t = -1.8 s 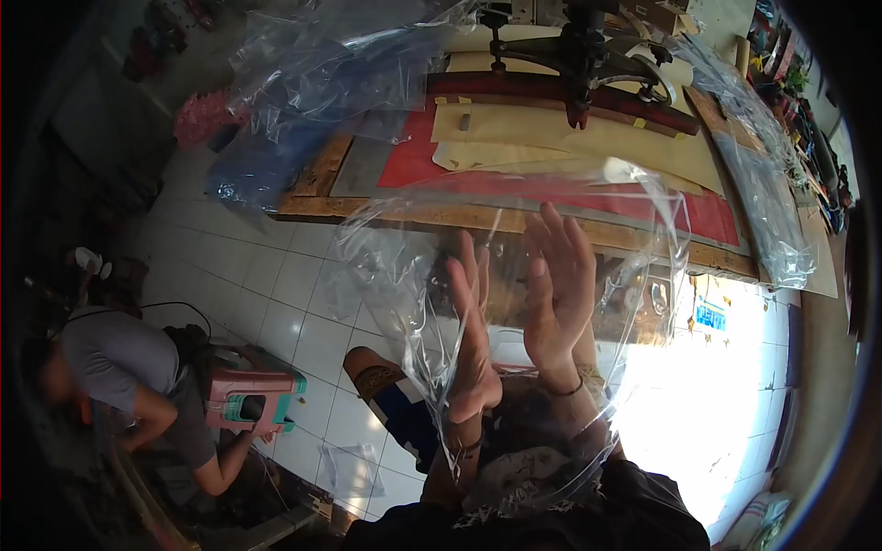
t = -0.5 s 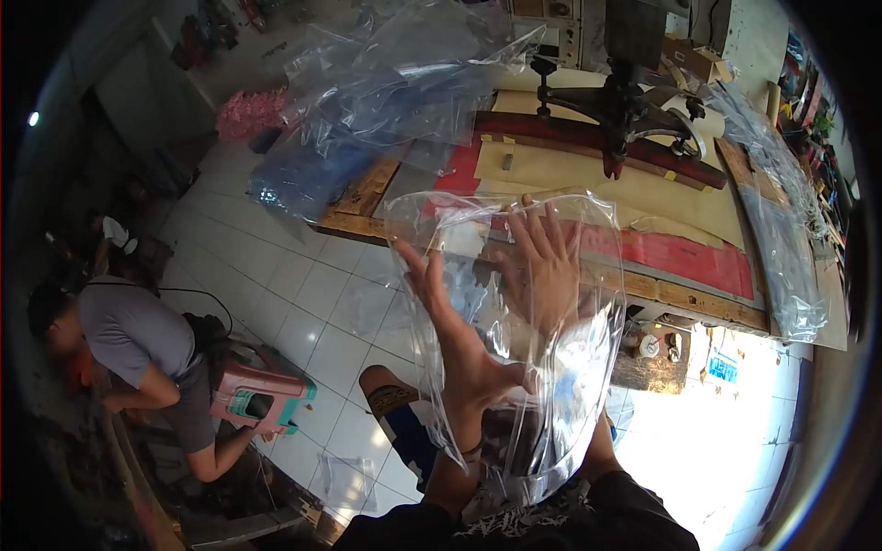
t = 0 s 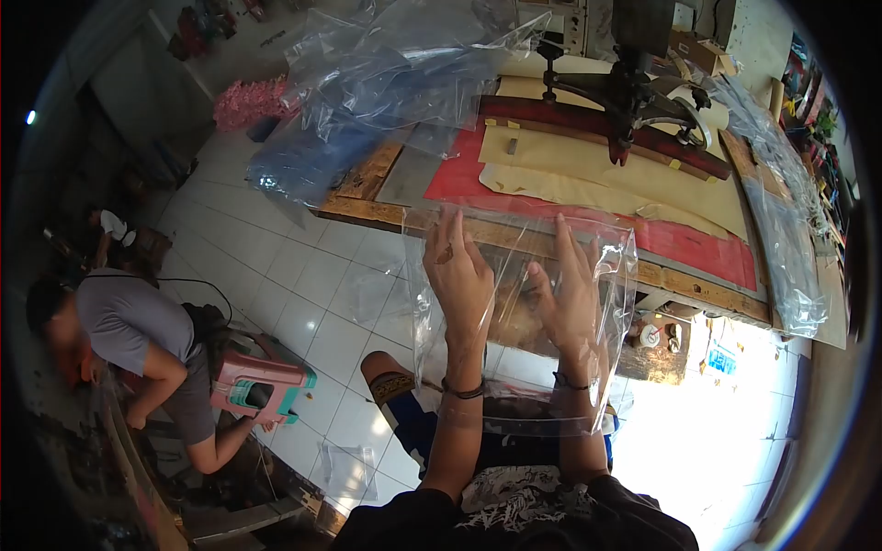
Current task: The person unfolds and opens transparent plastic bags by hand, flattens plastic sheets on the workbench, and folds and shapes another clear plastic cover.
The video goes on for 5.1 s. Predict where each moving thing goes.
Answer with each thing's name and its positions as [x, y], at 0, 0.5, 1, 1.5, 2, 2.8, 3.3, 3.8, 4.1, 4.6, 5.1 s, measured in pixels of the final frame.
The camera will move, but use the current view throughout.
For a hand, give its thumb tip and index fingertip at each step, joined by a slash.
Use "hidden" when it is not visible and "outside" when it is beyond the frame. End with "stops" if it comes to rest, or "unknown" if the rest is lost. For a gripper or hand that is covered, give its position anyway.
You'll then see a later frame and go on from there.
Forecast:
clear plastic bag: [521, 314] [530, 318] [540, 322] [561, 316] [573, 314] [554, 323] [559, 327] [560, 327] [558, 317] [554, 318] [542, 332]
left hand: [475, 239]/[454, 208] [487, 232]/[444, 208] [462, 263]/[448, 217] [444, 289]/[419, 227] [446, 307]/[422, 242] [450, 293]/[425, 235] [477, 277]/[443, 227] [462, 272]/[463, 232] [441, 273]/[472, 230] [427, 281]/[459, 235] [405, 298]/[434, 254]
right hand: [528, 266]/[563, 218] [586, 286]/[612, 242] [604, 281]/[620, 242] [630, 277]/[666, 246] [639, 268]/[672, 241] [637, 282]/[673, 254] [637, 289]/[668, 255] [534, 286]/[568, 243] [443, 270]/[471, 226] [432, 262]/[457, 212] [405, 290]/[425, 228]

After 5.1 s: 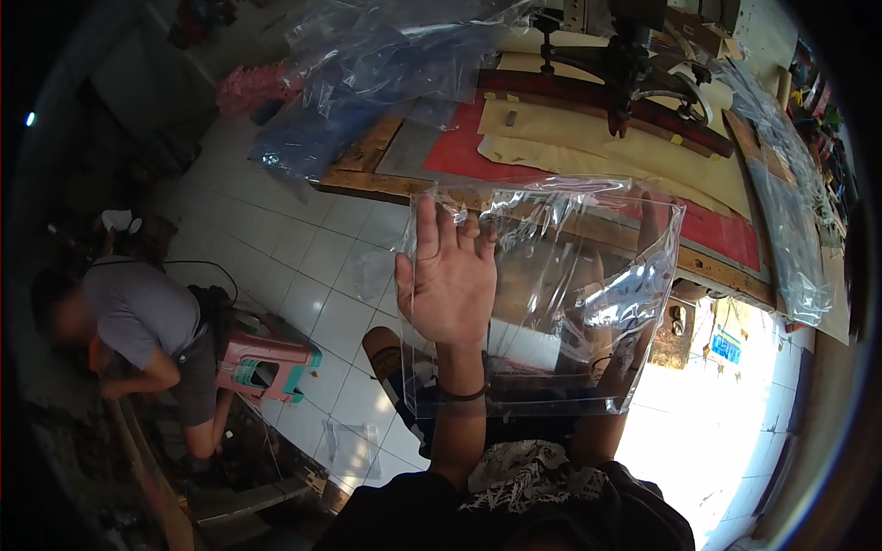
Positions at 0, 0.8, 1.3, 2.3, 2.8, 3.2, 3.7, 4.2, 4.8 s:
clear plastic bag: [537, 296] [533, 300] [541, 298] [571, 263] [587, 234] [583, 255] [569, 239] [578, 271] [525, 286]
left hand: [400, 261]/[428, 217] [379, 277]/[406, 218] [408, 266]/[414, 196] [474, 184]/[478, 151] [501, 158]/[505, 137] [521, 166]/[513, 138] [481, 157]/[488, 137] [542, 194]/[533, 169] [610, 306]/[611, 248]
right hand: [400, 254]/[419, 192] [385, 279]/[400, 199] [460, 294]/[435, 191] [628, 248]/[647, 198] [679, 234]/[692, 189] [655, 223]/[675, 188] [611, 398]/[592, 395] [666, 346]/[649, 305] [630, 323]/[636, 283]

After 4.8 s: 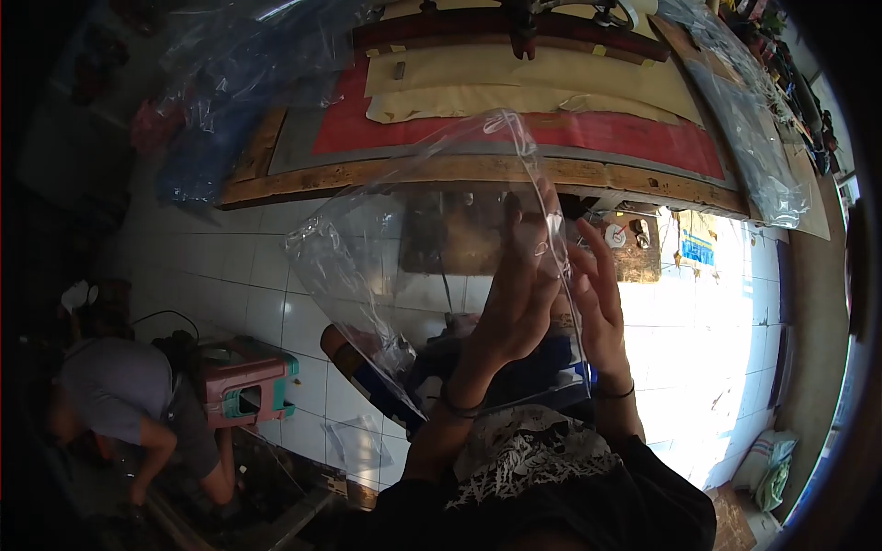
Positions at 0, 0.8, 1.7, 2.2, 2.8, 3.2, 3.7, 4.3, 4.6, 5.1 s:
clear plastic bag: [444, 262] [399, 315] [423, 288] [464, 252] [525, 252] [515, 257] [530, 249] [553, 272] [554, 274] [547, 281]
left hand: [552, 263]/[539, 191] [393, 322]/[344, 218] [524, 269]/[514, 240] [534, 411]/[547, 382] [434, 297]/[421, 230] [404, 342]/[368, 253] [354, 316]/[378, 228] [395, 243]/[423, 241] [416, 231]/[435, 246] [461, 202]/[455, 221]
right hand: [582, 277]/[581, 223] [484, 233]/[474, 182] [484, 225]/[526, 178] [584, 230]/[619, 179] [661, 265]/[682, 190] [705, 273]/[719, 202] [709, 234]/[714, 188] [703, 204]/[695, 171] [716, 214]/[733, 203] [522, 402]/[526, 372]

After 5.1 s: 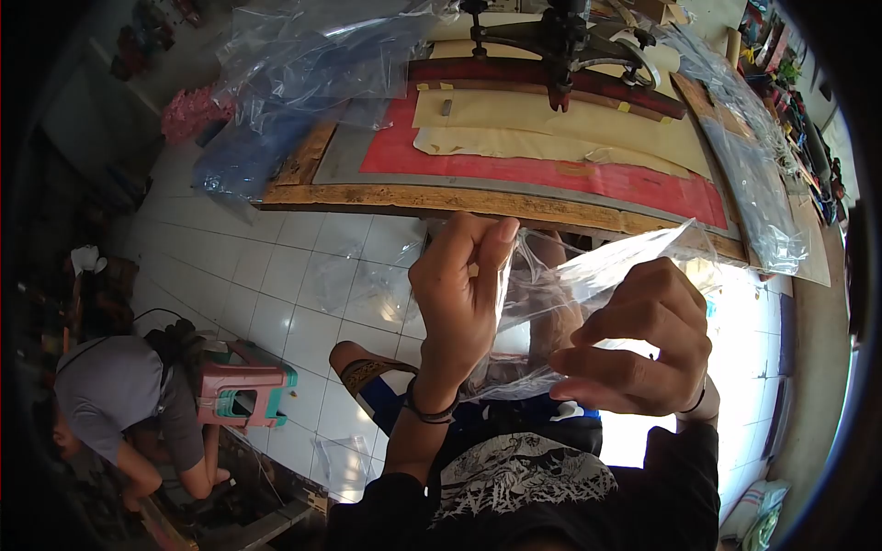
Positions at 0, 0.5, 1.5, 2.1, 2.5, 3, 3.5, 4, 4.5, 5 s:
clear plastic bag: [572, 296] [566, 287] [562, 281] [540, 257] [566, 260] [586, 269] [617, 297] [598, 275] [593, 269] [600, 258]
left hand: [510, 226]/[501, 241] [483, 209]/[486, 231] [474, 215]/[487, 232] [404, 178]/[432, 203] [443, 174]/[469, 206] [447, 178]/[477, 188] [503, 215]/[527, 220] [479, 206]/[503, 206] [501, 228]/[527, 235] [508, 233]/[534, 230]
right hand: [550, 390]/[560, 357] [532, 381]/[542, 370] [660, 270]/[663, 241] [625, 326]/[617, 323] [592, 359]/[587, 362] [628, 372]/[623, 355] [543, 246]/[550, 225] [561, 227]/[567, 195] [555, 218]/[543, 174] [532, 184]/[524, 144]

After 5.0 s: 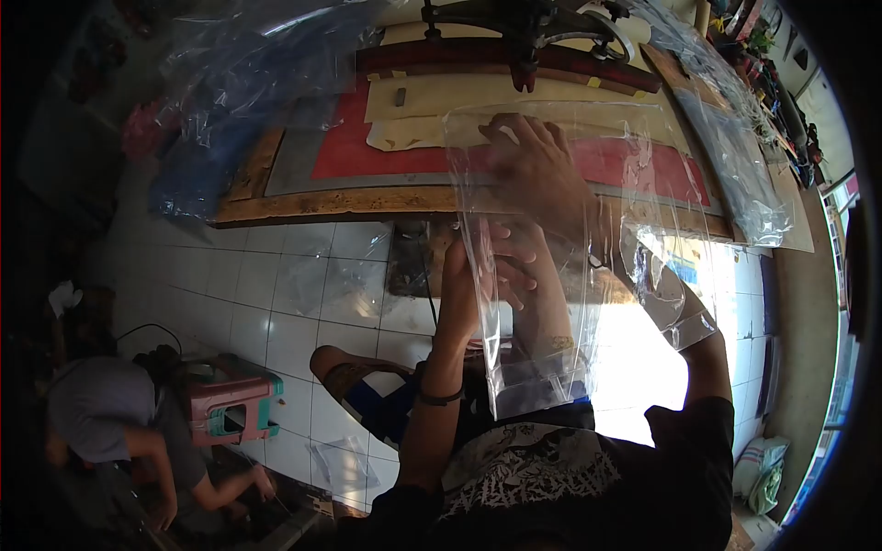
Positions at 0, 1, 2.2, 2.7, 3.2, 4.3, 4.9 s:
clear plastic bag: [579, 251] [566, 253] [599, 219] [593, 228] [587, 226] [594, 226] [596, 226]
left hand: [476, 234]/[505, 225] [475, 304]/[488, 298] [514, 244]/[523, 241] [482, 223]/[532, 244] [508, 242]/[526, 252] [520, 187]/[506, 145] [508, 257]/[525, 280]
right hand: [499, 175]/[487, 131] [515, 182]/[514, 144] [528, 148]/[526, 111] [532, 163]/[528, 141] [531, 145]/[516, 120] [535, 148]/[522, 120] [538, 150]/[530, 123]

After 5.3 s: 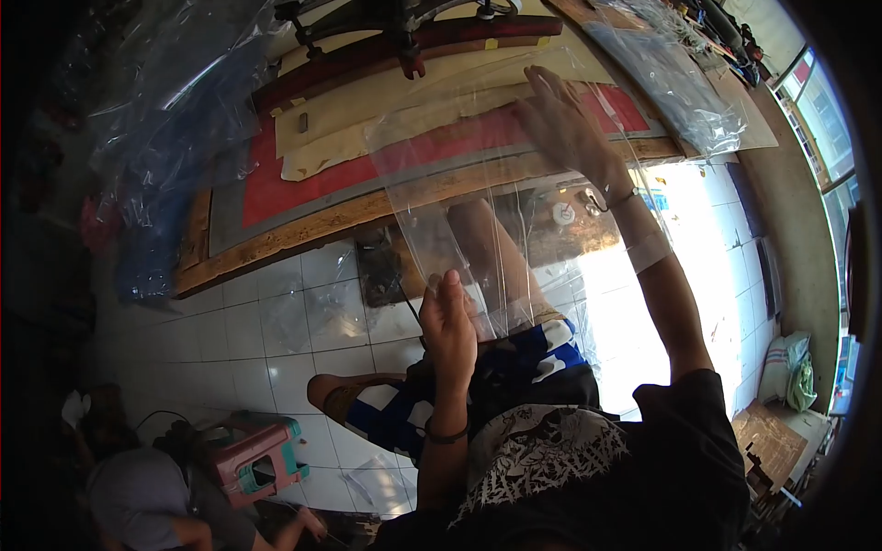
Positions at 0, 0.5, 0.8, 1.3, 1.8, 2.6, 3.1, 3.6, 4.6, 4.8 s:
clear plastic bag: [521, 196] [532, 196] [524, 197] [525, 207] [523, 208] [529, 219] [516, 224] [530, 215] [509, 202] [512, 203]
left hand: [448, 271]/[461, 303] [437, 273]/[455, 292] [451, 262]/[463, 266] [492, 302]/[503, 308] [540, 336]/[541, 348] [573, 103]/[562, 98] [631, 158]/[611, 148] [653, 196]/[630, 181] [537, 88]/[529, 89] [543, 94]/[526, 91]
right hand: [529, 113]/[527, 103] [520, 109]/[526, 75] [505, 153]/[507, 106] [498, 151]/[492, 104] [463, 113]/[472, 74] [456, 117]/[462, 86] [460, 127]/[464, 92] [439, 113]/[453, 79] [460, 113]/[474, 86] [459, 116]/[474, 97]

